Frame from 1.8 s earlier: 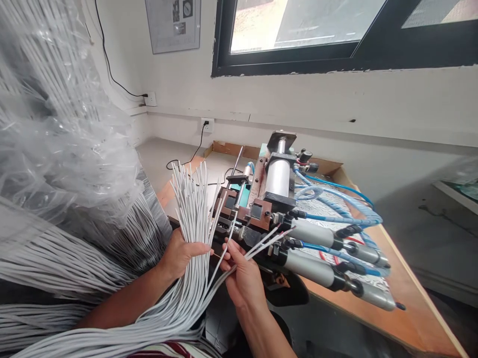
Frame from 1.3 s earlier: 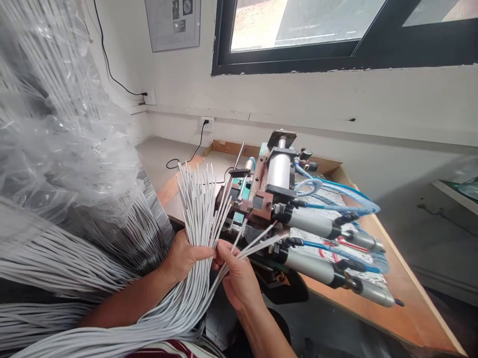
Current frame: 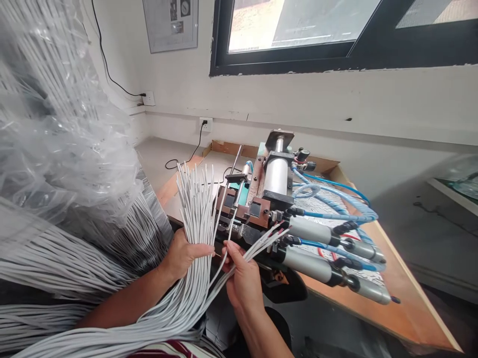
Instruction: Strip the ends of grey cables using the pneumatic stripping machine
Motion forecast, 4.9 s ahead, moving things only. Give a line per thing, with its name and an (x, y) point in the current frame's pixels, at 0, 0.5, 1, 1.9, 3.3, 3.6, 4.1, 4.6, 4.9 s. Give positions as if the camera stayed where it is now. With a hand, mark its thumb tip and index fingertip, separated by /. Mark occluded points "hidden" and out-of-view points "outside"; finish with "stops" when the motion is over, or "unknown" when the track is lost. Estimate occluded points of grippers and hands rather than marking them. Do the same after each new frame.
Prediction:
large bundle of grey cables: (199, 242) (199, 249) (193, 247) (198, 240) (193, 256) (193, 256) (190, 252) (188, 267) (187, 277)
small bunch of grey cables: (249, 255) (242, 258) (244, 261) (242, 252) (245, 280) (244, 275) (236, 306) (232, 326) (230, 328)
left hand: (213, 249)/(211, 238) (214, 263)/(215, 252) (210, 255)/(206, 243) (214, 247)/(212, 236) (208, 267)/(207, 264) (208, 265)/(206, 261) (207, 252)/(205, 244) (206, 271)/(204, 263) (208, 282)/(204, 270)
right hand: (228, 242)/(226, 243) (221, 249)/(218, 252) (223, 252)/(218, 255) (226, 242)/(221, 242) (220, 265)/(217, 266) (220, 263)/(217, 265) (211, 297)/(207, 295) (209, 314)/(198, 325) (206, 318)/(197, 341)

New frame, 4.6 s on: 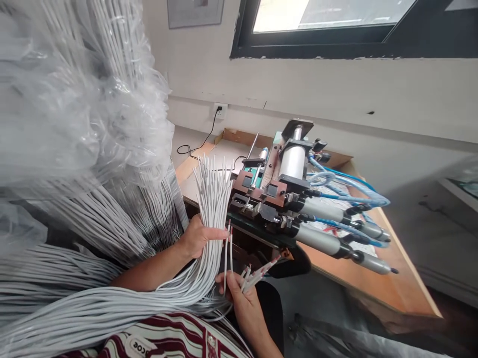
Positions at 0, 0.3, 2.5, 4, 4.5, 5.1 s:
large bundle of grey cables: (212, 232) (213, 239) (238, 197) (249, 180) (240, 208) (235, 219)
small bunch of grey cables: (247, 282) (247, 283) hidden hidden hidden (244, 236)
left hand: (229, 235)/(227, 229) (233, 242)/(228, 234) (252, 203)/(254, 197) (269, 185)/(271, 178) (258, 210)/(259, 204) (253, 218)/(253, 214)
right hand: (228, 273)/(215, 282) (226, 274)/(216, 292) (362, 206)/(358, 215) (295, 177)/(304, 181) unknown

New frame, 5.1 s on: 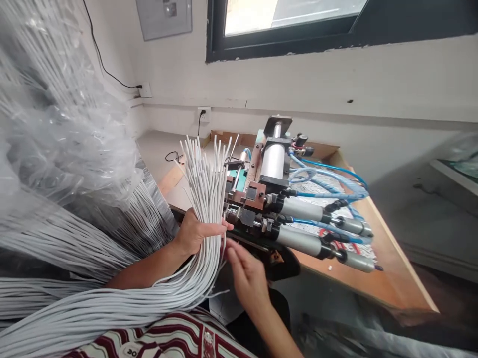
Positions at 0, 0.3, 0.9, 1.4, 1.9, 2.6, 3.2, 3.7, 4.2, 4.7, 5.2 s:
large bundle of grey cables: (210, 231) (202, 221) (204, 217) (207, 228) (201, 225) (203, 227) (203, 227) (200, 228) (201, 230) (201, 226) (201, 225)
small bunch of grey cables: (223, 247) (227, 236) (227, 230) (235, 227) (238, 236) (236, 232) (236, 229) (241, 237) (239, 238) (239, 228) (244, 232)
left hand: (227, 228)/(228, 223) (218, 219)/(218, 214) (217, 217)/(216, 210) (223, 231)/(219, 227) (215, 227)/(212, 222) (218, 229)/(215, 224) (218, 230)/(216, 222) (215, 230)/(213, 222) (217, 232)/(214, 226) (216, 229)/(213, 224) (216, 227)/(213, 221)
right hand: (231, 256)/(223, 244) (225, 240)/(221, 237) (227, 229)/(222, 231) (225, 227)/(219, 232) (225, 225)/(223, 228) (221, 223)/(219, 226) (221, 221)/(219, 225) (224, 226)/(223, 230) (222, 225)/(220, 230) (222, 222)/(219, 224) (227, 220)/(228, 226)

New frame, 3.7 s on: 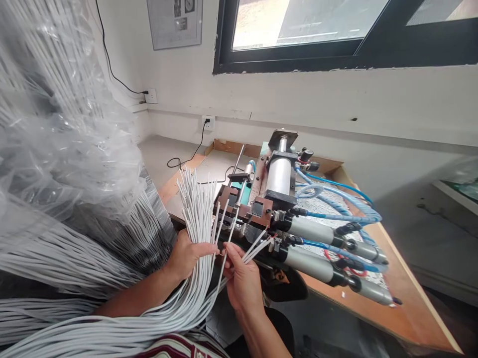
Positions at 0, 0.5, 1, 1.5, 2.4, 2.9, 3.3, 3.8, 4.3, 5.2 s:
small bunch of grey cables: (246, 258) (244, 259) (243, 247) (249, 251) (249, 257) (245, 261) (246, 252) (243, 263) (244, 255) (250, 249)
left hand: (218, 248)/(215, 238) (221, 251)/(217, 243) (219, 247)/(216, 241) (219, 245)/(215, 238) (218, 241)/(215, 233) (217, 243)/(214, 235) (220, 241)/(218, 232) (218, 259)/(216, 253) (214, 254)/(211, 249) (213, 239)/(210, 231)
right hand: (227, 244)/(226, 247) (226, 243)/(223, 248) (226, 239)/(222, 241) (231, 237)/(231, 243) (229, 244)/(227, 249) (225, 249)/(219, 253) (228, 239)/(225, 246) (226, 250)/(223, 253) (225, 247)/(221, 252) (231, 235)/(229, 236)

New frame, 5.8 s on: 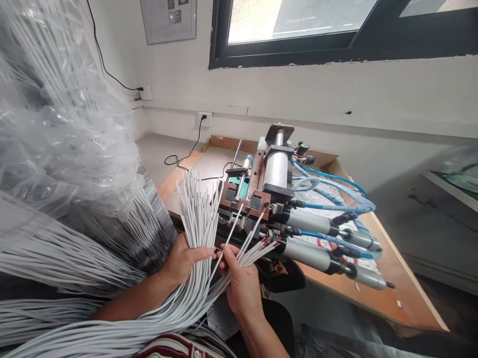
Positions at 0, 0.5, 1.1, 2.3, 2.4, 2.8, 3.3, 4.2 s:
large bundle of grey cables: (200, 247) (198, 244) (198, 235) (199, 245) (198, 245) (199, 249) (198, 238) (193, 260)
small bunch of grey cables: (246, 257) (246, 250) (248, 251) (248, 266) (248, 263) (239, 260) (251, 253) (248, 274)
left hand: (214, 252)/(215, 244) (212, 246)/(210, 233) (213, 233)/(210, 220) (213, 248)/(211, 242) (213, 248)/(211, 241) (216, 253)/(215, 237) (211, 237)/(209, 232) (209, 264)/(207, 257)
right hand: (225, 246)/(221, 247) (225, 243)/(220, 246) (228, 240)/(223, 246) (223, 255)/(220, 259) (225, 253)/(222, 259) (216, 253)/(215, 249) (229, 241)/(227, 244) (230, 257)/(227, 257)

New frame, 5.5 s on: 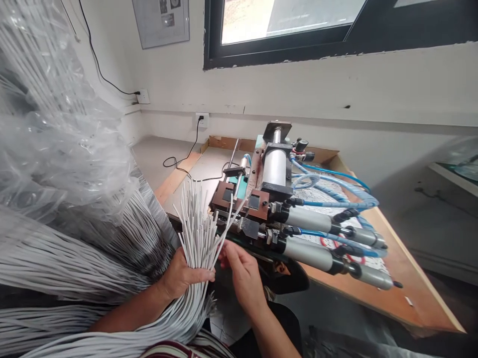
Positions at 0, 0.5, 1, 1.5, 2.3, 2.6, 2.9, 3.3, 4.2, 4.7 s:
large bundle of grey cables: (198, 267) (195, 257) (190, 253) (191, 248) (201, 235) (201, 232) (202, 235) (198, 234) (200, 231) (202, 234)
small bunch of grey cables: (224, 237) (222, 251) (225, 253) (223, 246) (227, 242) (226, 238) (237, 257) (243, 259) (244, 260) (238, 258)
left hand: (213, 277)/(213, 260) (208, 259)/(208, 254) (204, 252)/(201, 249) (206, 246)/(203, 242) (216, 232)/(211, 227) (216, 229)/(212, 223) (216, 233)/(211, 227) (212, 228)/(208, 221) (215, 228)/(211, 223) (216, 231)/(212, 222)
right hand: (223, 250)/(216, 247) (220, 253)/(215, 257) (223, 256)/(218, 253) (221, 248)/(216, 253) (226, 243)/(220, 247) (225, 238)/(220, 242) (220, 244)/(214, 251) (227, 244)/(223, 245) (223, 247)/(220, 253) (218, 245)/(215, 249)

